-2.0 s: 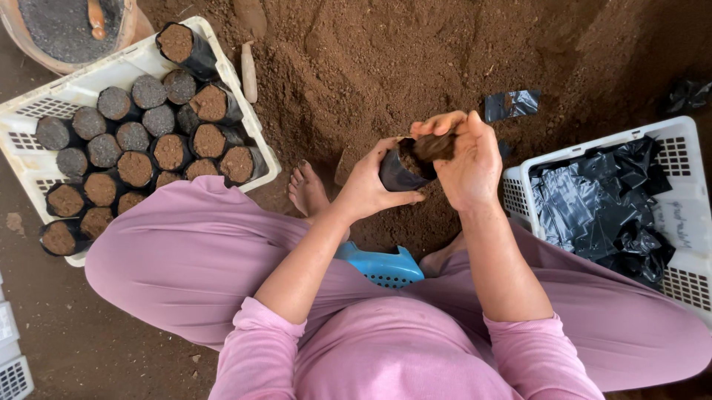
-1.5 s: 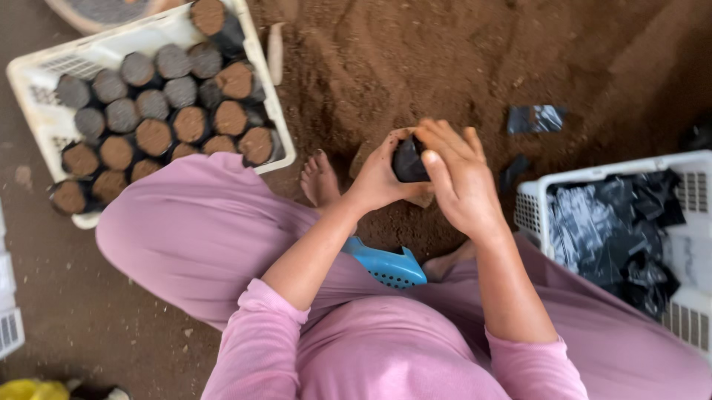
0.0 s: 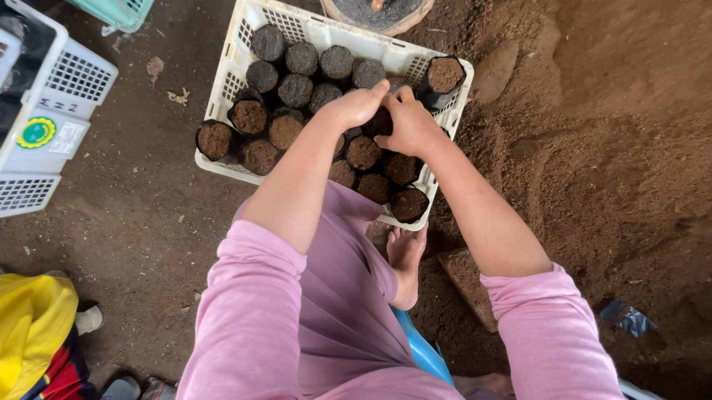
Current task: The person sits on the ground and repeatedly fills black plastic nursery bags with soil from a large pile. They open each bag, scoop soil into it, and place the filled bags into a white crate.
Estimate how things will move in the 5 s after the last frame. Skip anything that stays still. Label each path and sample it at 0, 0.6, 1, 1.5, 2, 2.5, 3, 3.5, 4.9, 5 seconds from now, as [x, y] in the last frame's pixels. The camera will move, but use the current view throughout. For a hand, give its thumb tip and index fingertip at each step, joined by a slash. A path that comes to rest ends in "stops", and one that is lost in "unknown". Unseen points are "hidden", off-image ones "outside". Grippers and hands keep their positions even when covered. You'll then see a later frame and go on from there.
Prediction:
black nursery bag filled with soil: [378, 122] [404, 115] stops
black plastic nursery bag: hidden hidden hidden hidden outside [634, 361] [636, 335] [669, 373] [651, 351] [646, 350]
left hand: [386, 82]/[382, 97] [399, 89]/[387, 107] [535, 127]/[523, 136] [686, 319]/[671, 325] [611, 293]/[606, 299] [653, 352]/[652, 341] [614, 268]/[603, 240] [664, 379]/[649, 368] [630, 330]/[622, 324] [626, 327]/[614, 327]
right hand: [381, 144]/[383, 98] [416, 99]/[407, 103] [614, 195]/[588, 196] [704, 364]/outside outside [655, 371]/[664, 365] [650, 356]/[638, 361] [660, 374]/[649, 374] [665, 358]/[695, 384] [664, 355]/[683, 382]

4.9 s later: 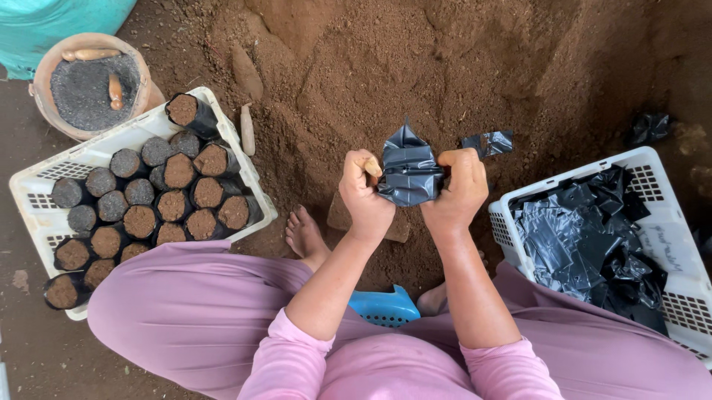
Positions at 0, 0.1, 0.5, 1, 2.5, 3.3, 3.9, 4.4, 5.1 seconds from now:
black plastic nursery bag: [409, 169] [409, 171] [406, 172] [384, 161] [400, 171] [374, 208] [378, 193] [378, 174] [394, 169]
left hand: [395, 168]/[375, 171] [392, 169]/[374, 177] [385, 169]/[369, 179] [373, 161]/[368, 166] [387, 177]/[373, 163] [364, 204]/[370, 189] [366, 194]/[378, 181] [367, 174]/[379, 160] [371, 172]/[382, 153]
right hand: [422, 165]/[442, 164] [423, 164]/[441, 169] [419, 165]/[437, 175] [401, 185]/[412, 167] [414, 182]/[426, 173] [450, 186]/[451, 189] [461, 139]/[437, 143] [454, 133]/[428, 129] [440, 136]/[416, 132]

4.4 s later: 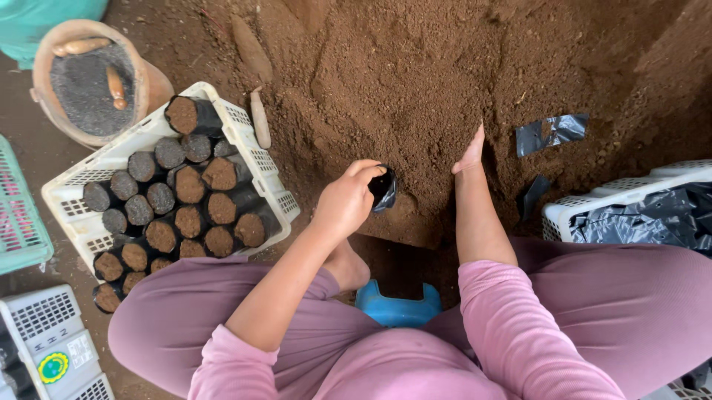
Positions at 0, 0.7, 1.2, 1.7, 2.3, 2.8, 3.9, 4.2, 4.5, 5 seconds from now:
black plastic nursery bag: [382, 189] [404, 158] [410, 154] [378, 157] [401, 174] [399, 182] [405, 174] [421, 173] [419, 174] [455, 181]
left hand: [368, 189]/[382, 172] [376, 180]/[389, 158] [391, 182]/[404, 156] [354, 182]/[373, 150] [374, 188]/[387, 170] [373, 188]/[391, 175] [369, 156]/[374, 145] [355, 161]/[392, 159] [345, 159]/[395, 162] [381, 171]/[438, 175]
right hand: [481, 116]/[451, 109] [457, 140]/[429, 132] [462, 156]/[446, 138] [347, 236]/[344, 224] [429, 154]/[446, 136] [422, 131]/[423, 126] [394, 185]/[400, 179] [408, 186]/[413, 182] [413, 183]/[413, 182] [437, 203]/[437, 193]

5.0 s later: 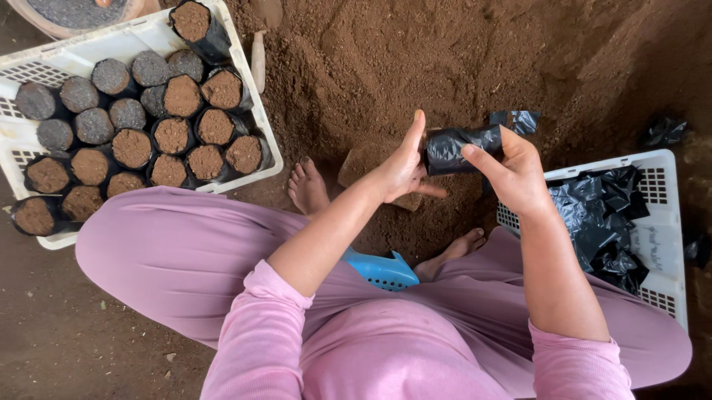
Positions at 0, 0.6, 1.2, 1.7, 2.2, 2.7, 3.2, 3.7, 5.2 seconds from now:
black plastic nursery bag: [461, 150] [454, 156] [458, 164] [422, 170] [392, 169] [392, 169] [398, 150] [400, 151] [398, 161]
left hand: [414, 114]/[454, 137] [397, 115]/[448, 128] [419, 151]/[442, 160] [379, 126]/[381, 122] [352, 58]/[337, 42] [431, 75]/[425, 71] [394, 147]/[405, 142] [387, 151]/[385, 147] [412, 142]/[415, 139]
right hand: [465, 150]/[465, 142] [469, 157]/[466, 153] [478, 160]/[490, 163] [429, 169]/[441, 175] [446, 85]/[448, 86] [450, 94]/[426, 88] [472, 83]/[448, 86] [440, 90]/[434, 105] [415, 182]/[423, 175]

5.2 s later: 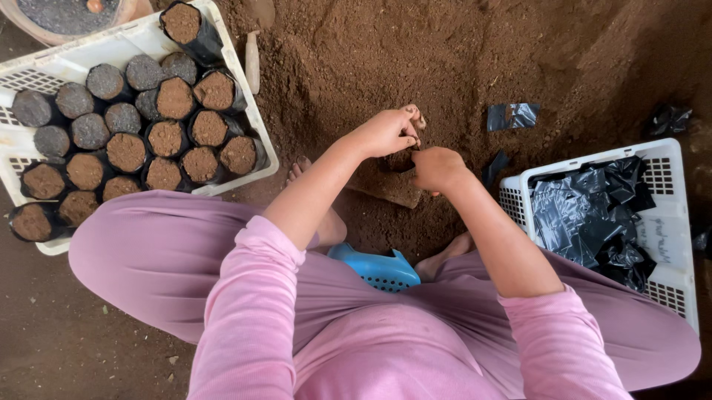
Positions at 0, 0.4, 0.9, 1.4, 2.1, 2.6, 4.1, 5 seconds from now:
black plastic nursery bag: [400, 157] [404, 154] [405, 149] [394, 146] [393, 142] [402, 155] [395, 155] [395, 155]
left hand: [415, 139]/[419, 136] [405, 128]/[411, 112] [375, 144]/[367, 136] [386, 152]/[379, 156] [386, 159]/[384, 173] [393, 154]/[376, 160] [385, 125]/[382, 122] [363, 138]/[357, 138]
right hand: [418, 180]/[426, 173] [415, 174]/[411, 148] [423, 172]/[416, 135] [405, 175]/[397, 164] [405, 180]/[396, 165] [417, 154]/[430, 165] [437, 103]/[432, 103] [416, 130]/[417, 143]

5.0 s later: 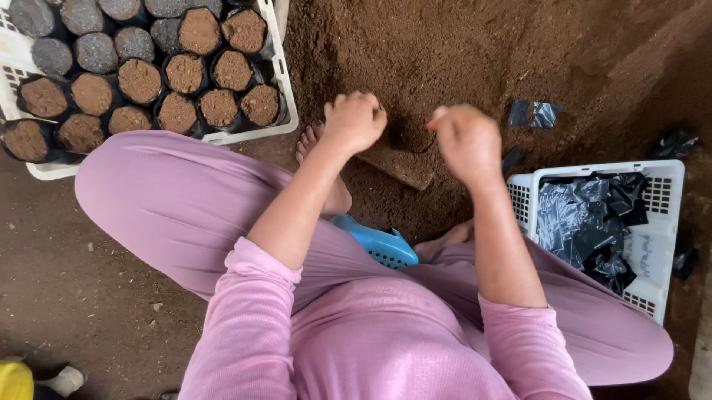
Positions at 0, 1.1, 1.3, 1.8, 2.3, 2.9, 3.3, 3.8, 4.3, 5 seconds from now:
black plastic nursery bag: [413, 134] [422, 140] [419, 137] [415, 137] [409, 140] [415, 147] [347, 85] [154, 18] [166, 41] [166, 41]
left hand: [382, 115]/[374, 114] [406, 132]/[399, 134] [402, 133]/[396, 135] [384, 134]/[389, 149] [386, 136]/[388, 153] [402, 142]/[394, 144] [321, 92]/[321, 96] [120, 8]/[133, 27] outside/[146, 19] outside/[324, 22]
right hand: [439, 114]/[437, 128] [435, 139]/[441, 149] [434, 138]/[438, 150] [458, 129]/[434, 110] [488, 125]/[443, 137] [436, 133]/[440, 146] [458, 134]/[446, 145] [445, 142]/[438, 143] [446, 139]/[438, 142] [448, 144]/[448, 159]

